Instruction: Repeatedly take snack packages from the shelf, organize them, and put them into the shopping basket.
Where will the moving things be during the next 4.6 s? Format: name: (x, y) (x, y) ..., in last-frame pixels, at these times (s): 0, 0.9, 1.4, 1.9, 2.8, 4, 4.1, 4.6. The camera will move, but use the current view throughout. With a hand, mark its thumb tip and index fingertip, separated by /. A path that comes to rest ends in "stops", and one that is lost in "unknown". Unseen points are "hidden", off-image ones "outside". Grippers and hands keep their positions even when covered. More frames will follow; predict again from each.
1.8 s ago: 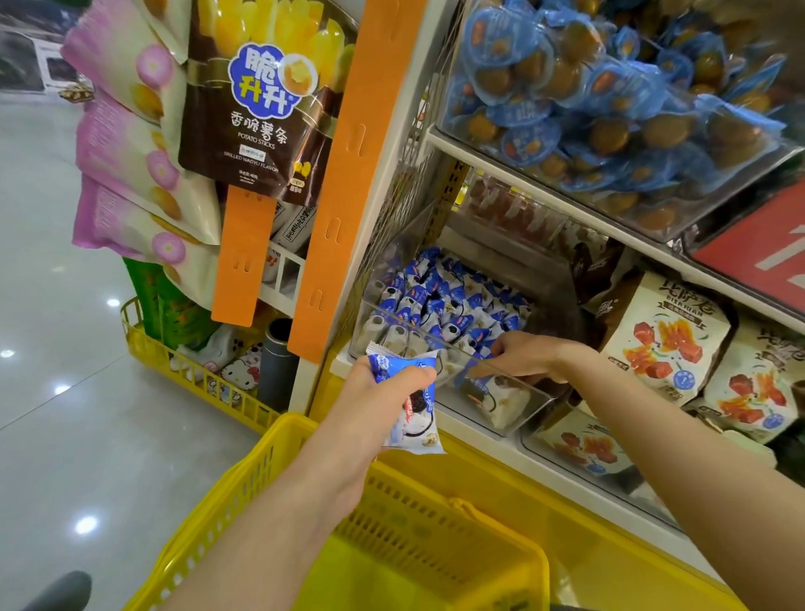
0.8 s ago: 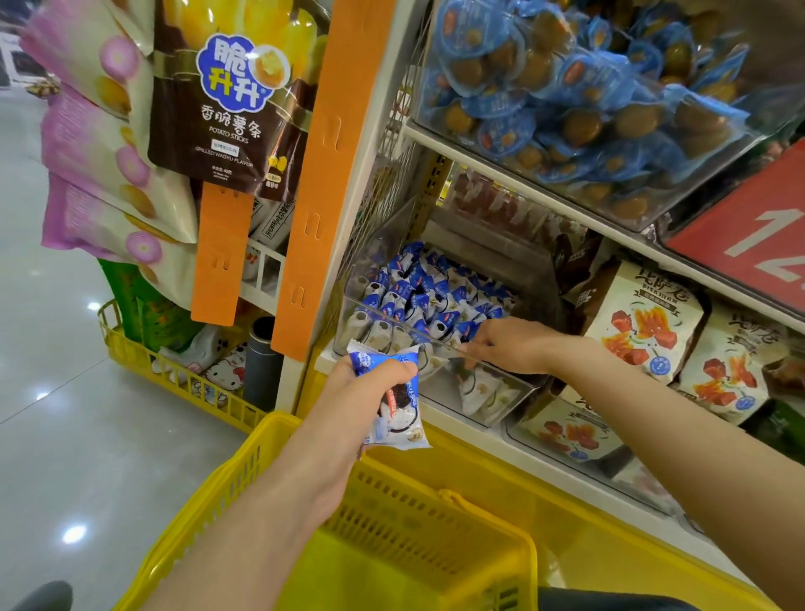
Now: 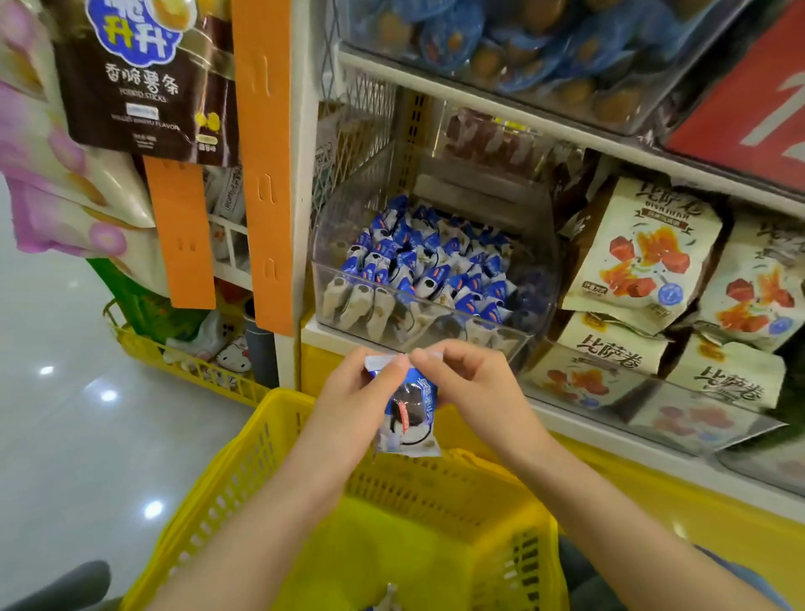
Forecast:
blue and white cookie packet: (407, 406) (406, 400) (407, 429) (426, 437) (409, 376) (410, 404) (406, 404) (402, 387)
left hand: (409, 360)/(415, 371) (378, 359)/(392, 365) (402, 377)/(414, 393) (417, 384)/(425, 401) (402, 376)/(407, 352) (396, 393)/(395, 397) (385, 393)/(387, 401) (402, 378)/(419, 377)
right hand: (407, 354)/(407, 372) (413, 408)/(417, 359) (408, 386)/(403, 389) (419, 384)/(415, 387) (444, 360)/(428, 355) (407, 392)/(406, 358) (403, 394)/(401, 359) (396, 407)/(422, 336)

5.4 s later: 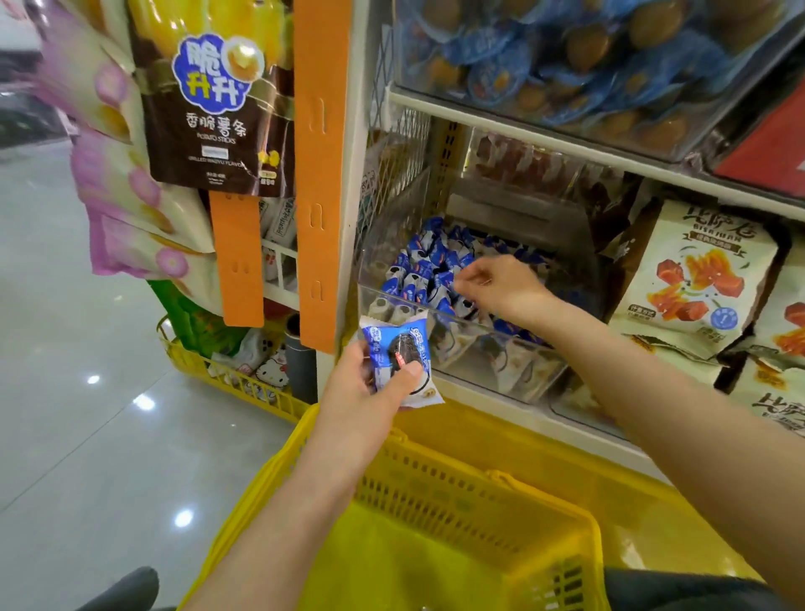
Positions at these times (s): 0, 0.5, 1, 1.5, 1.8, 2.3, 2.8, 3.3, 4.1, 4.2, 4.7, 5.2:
blue and white cookie packet: (401, 360) (384, 352) (442, 364) (458, 350) (501, 273) (483, 344) stops
blue and white cookie packet: (453, 328) (461, 304) (456, 409) (458, 420) (400, 373) (406, 382) (436, 402) (466, 467) (481, 422) (479, 421) (476, 459) (480, 458)
left hand: (417, 360)/(406, 334) (397, 349)/(383, 332) (478, 406)/(468, 378) (479, 432)/(477, 386) (423, 373)/(426, 356) (429, 378)/(429, 359) (439, 380)/(447, 371) (457, 407)/(462, 433) (462, 408)/(464, 382) (454, 397)/(461, 381) (460, 412)/(465, 416) (458, 401)/(470, 415)
right hand: (451, 280)/(456, 290) (457, 287)/(465, 277) (463, 368)/(459, 377) (480, 356)/(459, 361) (516, 238)/(510, 245) (467, 325)/(484, 330) (451, 320)/(438, 334) (455, 422)/(462, 427) (473, 418)/(474, 394) (472, 413)/(471, 408) (467, 406)/(465, 414) (473, 406)/(472, 413)

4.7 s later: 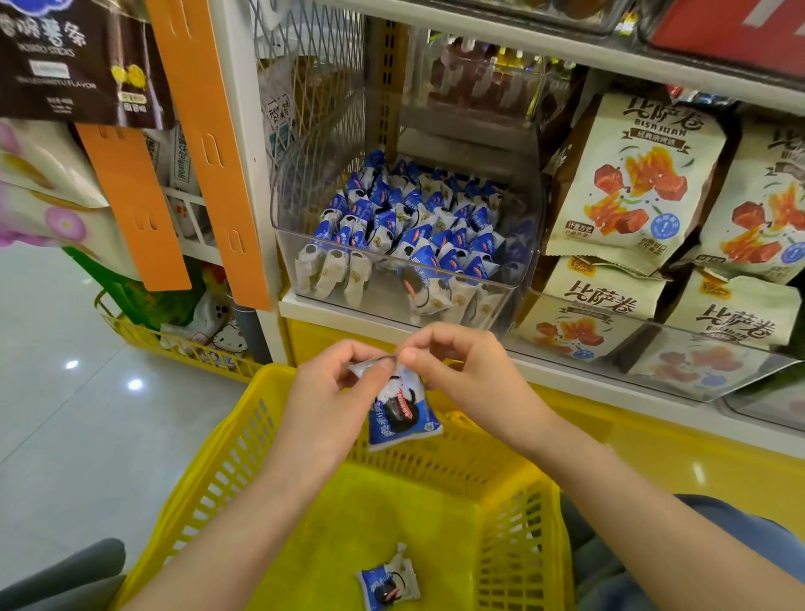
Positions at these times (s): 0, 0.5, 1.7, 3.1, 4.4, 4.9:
blue and white cookie packet: (398, 403) (402, 401) (392, 386) (395, 373) (282, 288) (240, 281)
blue and white cookie packet: (357, 271) (357, 271) (357, 271) (357, 271) (357, 271) (347, 237)
left hand: (391, 356)/(396, 360) (387, 346)/(398, 359) (417, 382)/(397, 346) (373, 367)/(395, 326) (298, 287)/(291, 275) (262, 273)/(262, 269)
right hand: (391, 348)/(390, 358) (399, 349)/(400, 356) (403, 354)/(415, 379) (398, 357)/(396, 337) (362, 213)/(370, 232) (371, 223)/(374, 235)

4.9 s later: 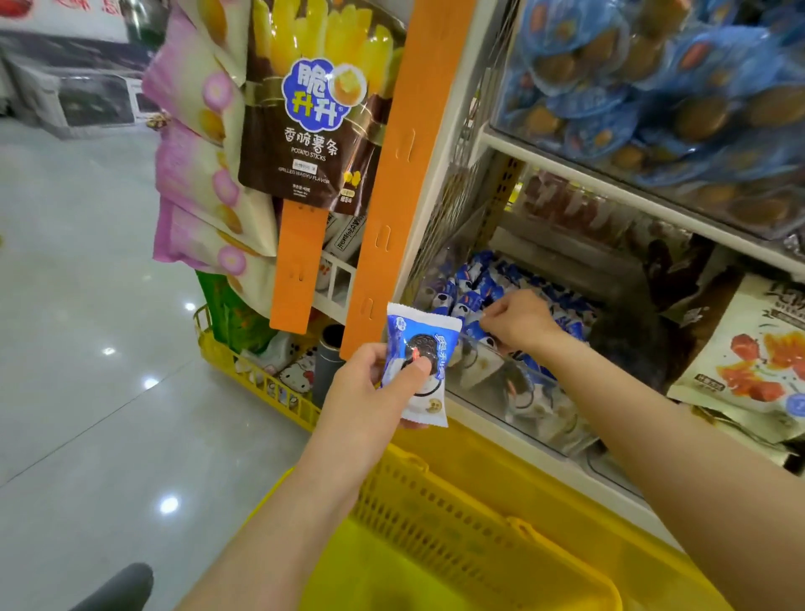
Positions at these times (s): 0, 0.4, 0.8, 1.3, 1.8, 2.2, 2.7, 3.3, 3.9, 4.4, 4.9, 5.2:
blue and white cookie packet: (419, 365) (417, 375) (486, 352) (524, 308) (496, 367) stops
blue and white cookie packet: (473, 330) (496, 341) (459, 405) (416, 376) (417, 372) (434, 384) (498, 477) (522, 507) (512, 454) (509, 497) (519, 523) (540, 479)
left hand: (423, 357)/(419, 352) (410, 335)/(430, 343) (474, 396)/(463, 378) (433, 365)/(436, 353) (432, 360)/(431, 346) (440, 375)/(443, 358) (488, 425)/(493, 428) (493, 443)/(507, 466) (463, 418)/(474, 422) (490, 438)/(498, 448) (500, 448)/(508, 473) (465, 420)/(490, 482)
right hand: (483, 317)/(484, 329) (510, 303)/(502, 306) (505, 320)/(495, 325) (531, 263)/(524, 273) (481, 346)/(488, 352) (493, 294)/(502, 312) (496, 422)/(498, 434) (499, 456)/(501, 457) (511, 471)/(516, 441) (492, 453)/(492, 456) (505, 453)/(502, 464) (524, 449)/(520, 452)

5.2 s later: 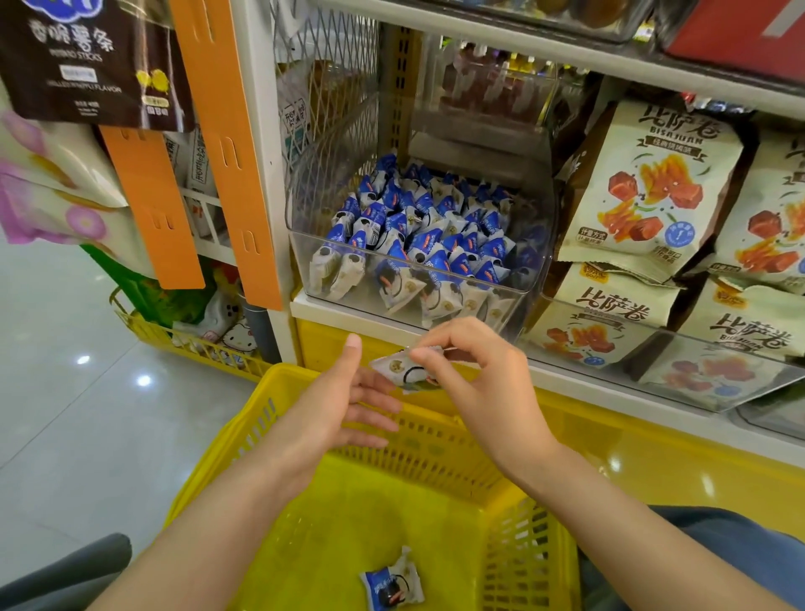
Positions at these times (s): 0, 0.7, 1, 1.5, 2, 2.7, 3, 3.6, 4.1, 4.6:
blue and white cookie packet: (409, 369) (399, 360) (403, 372) (397, 384) (402, 379) (395, 364) (385, 375) (365, 380) (292, 330) (286, 318)
blue and white cookie packet: (350, 268) (350, 268) (350, 268) (350, 268) (350, 268) (350, 268) (350, 268) (350, 268) (350, 268) (364, 215)
left hand: (359, 333)/(398, 387) (385, 360)/(392, 331) (421, 378)/(402, 338) (389, 360)/(395, 337) (384, 366)/(395, 329) (411, 352)/(417, 329) (409, 385)/(423, 353) (370, 380)/(378, 355) (275, 314)/(285, 305) (269, 304)/(272, 293)
right hand: (411, 346)/(410, 350) (429, 333)/(408, 341) (418, 347)/(417, 352) (384, 376)/(398, 353) (402, 363)/(398, 346) (395, 354)/(373, 330) (404, 344)/(390, 306) (379, 321)/(377, 334) (351, 222)/(382, 248) (373, 194)/(385, 204)

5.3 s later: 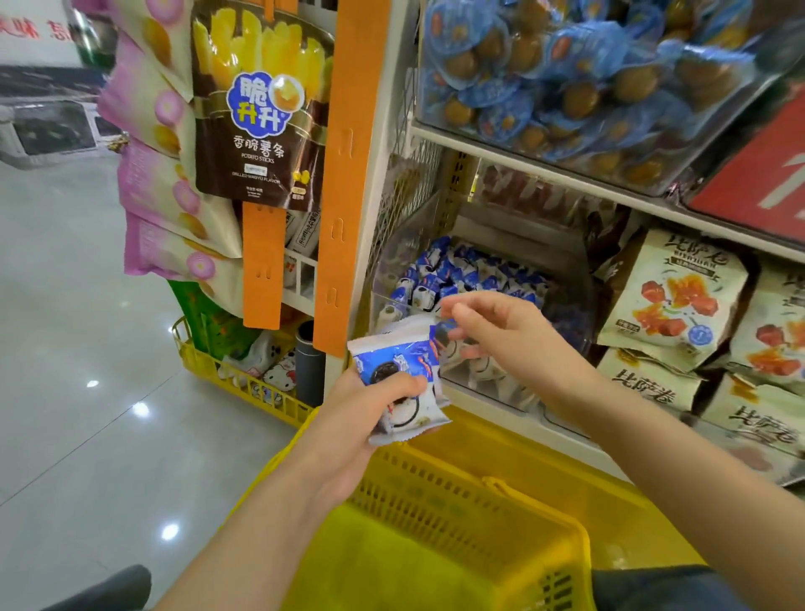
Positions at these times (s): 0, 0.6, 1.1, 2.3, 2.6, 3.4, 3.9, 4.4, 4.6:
blue and white cookie packet: (421, 333) (447, 286) (437, 331) (446, 334) stops
blue and white cookie packet: (399, 385) (343, 380) (356, 377) (442, 444) (457, 439) (453, 404) (451, 446) (464, 444) (464, 408)
left hand: (430, 388)/(427, 353) (372, 370)/(364, 353) (382, 365)/(367, 347) (438, 390)/(441, 415) (461, 393)/(469, 405) (421, 373)/(440, 384) (448, 400)/(453, 411) (453, 394)/(459, 409) (416, 383)/(430, 411)
right hand: (452, 301)/(432, 306) (459, 250)/(457, 269) (416, 315)/(438, 320) (441, 412)/(454, 415) (462, 398)/(471, 406) (457, 407)/(452, 401) (449, 411)/(445, 408) (458, 401)/(456, 403) (471, 393)/(466, 391)

